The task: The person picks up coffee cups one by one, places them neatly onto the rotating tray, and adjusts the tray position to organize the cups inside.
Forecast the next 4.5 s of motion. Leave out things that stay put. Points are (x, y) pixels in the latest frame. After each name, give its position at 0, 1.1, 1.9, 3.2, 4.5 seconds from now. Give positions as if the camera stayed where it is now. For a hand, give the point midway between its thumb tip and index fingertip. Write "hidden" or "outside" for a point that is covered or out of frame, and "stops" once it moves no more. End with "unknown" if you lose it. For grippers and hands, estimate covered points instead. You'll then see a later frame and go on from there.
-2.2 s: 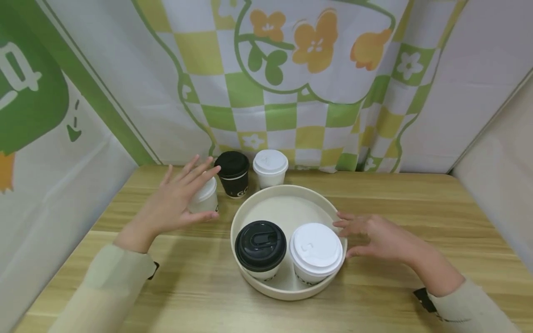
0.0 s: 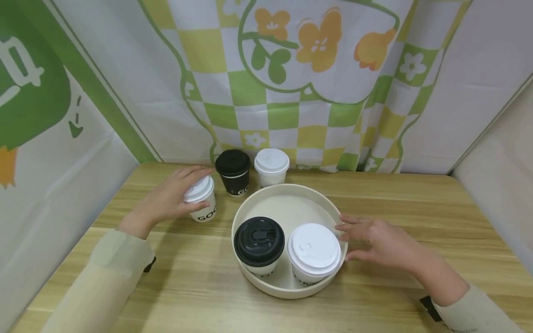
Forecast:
white cup with black lid: (260, 247) (253, 240) (253, 240) (249, 228) (248, 221)
white cup with white lid: (314, 253) (303, 257) (301, 258) (285, 258) (278, 256)
right hand: (332, 247) (328, 259) (333, 229) (332, 248) (329, 223)

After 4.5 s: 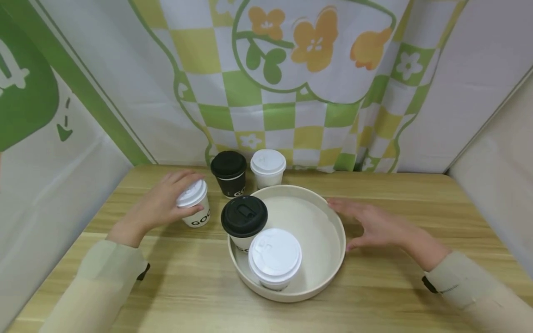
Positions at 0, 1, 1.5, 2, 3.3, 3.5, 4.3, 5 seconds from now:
white cup with black lid: (245, 224) (247, 215) (251, 209) (253, 206) (254, 204) (254, 204) (258, 200) (262, 197)
white cup with white lid: (275, 259) (264, 255) (259, 253) (252, 253) (247, 247) (248, 247) (245, 243) (242, 240)
white cup with white lid: (192, 202) (192, 202) (192, 202) (191, 203) (186, 204) (184, 207) (177, 217) (176, 226)
left hand: (197, 191) (198, 191) (198, 191) (197, 192) (191, 193) (191, 195) (183, 206) (183, 216)
right hand: (327, 225) (330, 238) (330, 246) (328, 252) (328, 237) (327, 239) (328, 244) (328, 249)

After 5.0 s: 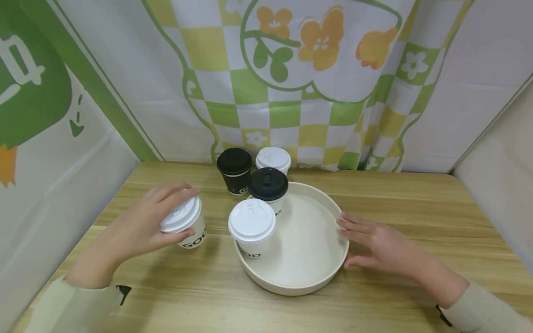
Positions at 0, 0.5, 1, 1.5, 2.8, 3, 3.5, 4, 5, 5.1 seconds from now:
white cup with white lid: (184, 220) (187, 230) (194, 234) (205, 242) (258, 254) (267, 252) (282, 250) (290, 254) stops
left hand: (190, 211) (194, 220) (203, 226) (217, 238) (269, 258) (277, 258) (291, 255) (297, 258) (300, 262) (300, 261)

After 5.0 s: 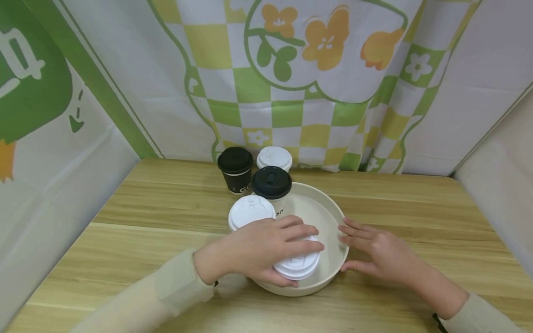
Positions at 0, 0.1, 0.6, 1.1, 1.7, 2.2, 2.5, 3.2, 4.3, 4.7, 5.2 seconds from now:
left hand: (302, 262) (302, 262) (302, 262) (302, 260) (296, 250) (275, 212) (258, 186) (241, 158) (244, 158) (244, 161) (243, 164)

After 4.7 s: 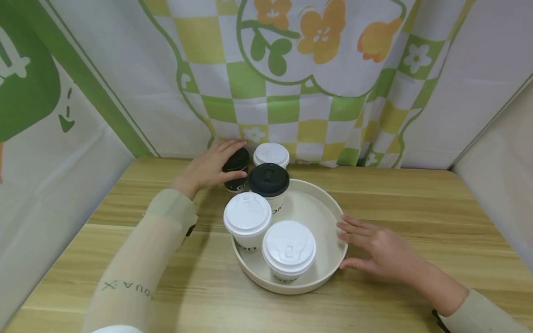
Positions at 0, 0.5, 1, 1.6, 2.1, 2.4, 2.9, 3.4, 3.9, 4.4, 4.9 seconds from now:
white cup with black lid: (269, 189) (269, 189) (269, 189) (269, 189) (270, 188) (272, 188) (272, 188) (272, 188) (274, 187) (279, 187) (284, 186)
white cup with white lid: (248, 222) (248, 222) (248, 222) (248, 222) (248, 220) (248, 218) (248, 218) (248, 218) (248, 215) (249, 210) (251, 205)
white cup with white lid: (289, 252) (289, 252) (289, 252) (289, 252) (286, 251) (284, 250) (283, 250) (284, 250) (279, 249) (273, 247) (268, 243)
black cup with black lid: (235, 168) (233, 169) (228, 171) (218, 176) (210, 184) (207, 188) (203, 190) (203, 187) (200, 188) (198, 191) (199, 194)
left hand: (240, 159) (239, 162) (233, 163) (222, 167) (214, 174) (211, 178) (208, 180) (206, 179) (204, 179) stops
right hand: (329, 248) (330, 249) (329, 249) (329, 249) (329, 250) (328, 252) (337, 229) (329, 222) (330, 231) (333, 240) (331, 244)

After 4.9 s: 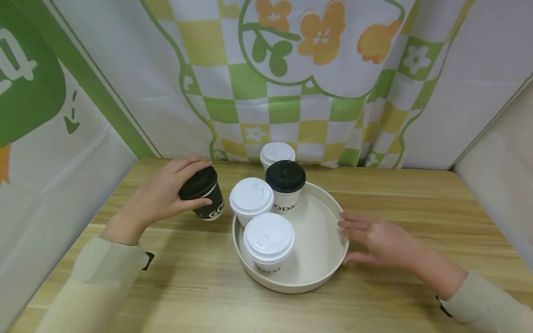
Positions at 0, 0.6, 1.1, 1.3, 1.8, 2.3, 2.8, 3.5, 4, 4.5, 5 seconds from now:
white cup with black lid: (285, 186) (290, 186) (290, 186) (290, 186) (293, 185) (298, 187) (304, 188) (310, 190) stops
white cup with white lid: (252, 204) (255, 200) (255, 200) (255, 200) (256, 198) (259, 195) (265, 190) (270, 187) stops
white cup with white lid: (269, 242) (264, 240) (265, 240) (265, 241) (263, 238) (260, 234) (257, 229) (255, 223) stops
black cup with black lid: (202, 192) (199, 198) (200, 199) (200, 200) (200, 201) (200, 201) (200, 202) (198, 203) stops
left hand: (205, 183) (203, 189) (204, 191) (203, 191) (205, 192) (204, 193) (204, 193) (203, 194) stops
right hand: (332, 243) (329, 249) (338, 235) (334, 234) (333, 237) (333, 242) (331, 249) (329, 260) (337, 236) (336, 233) (336, 238)

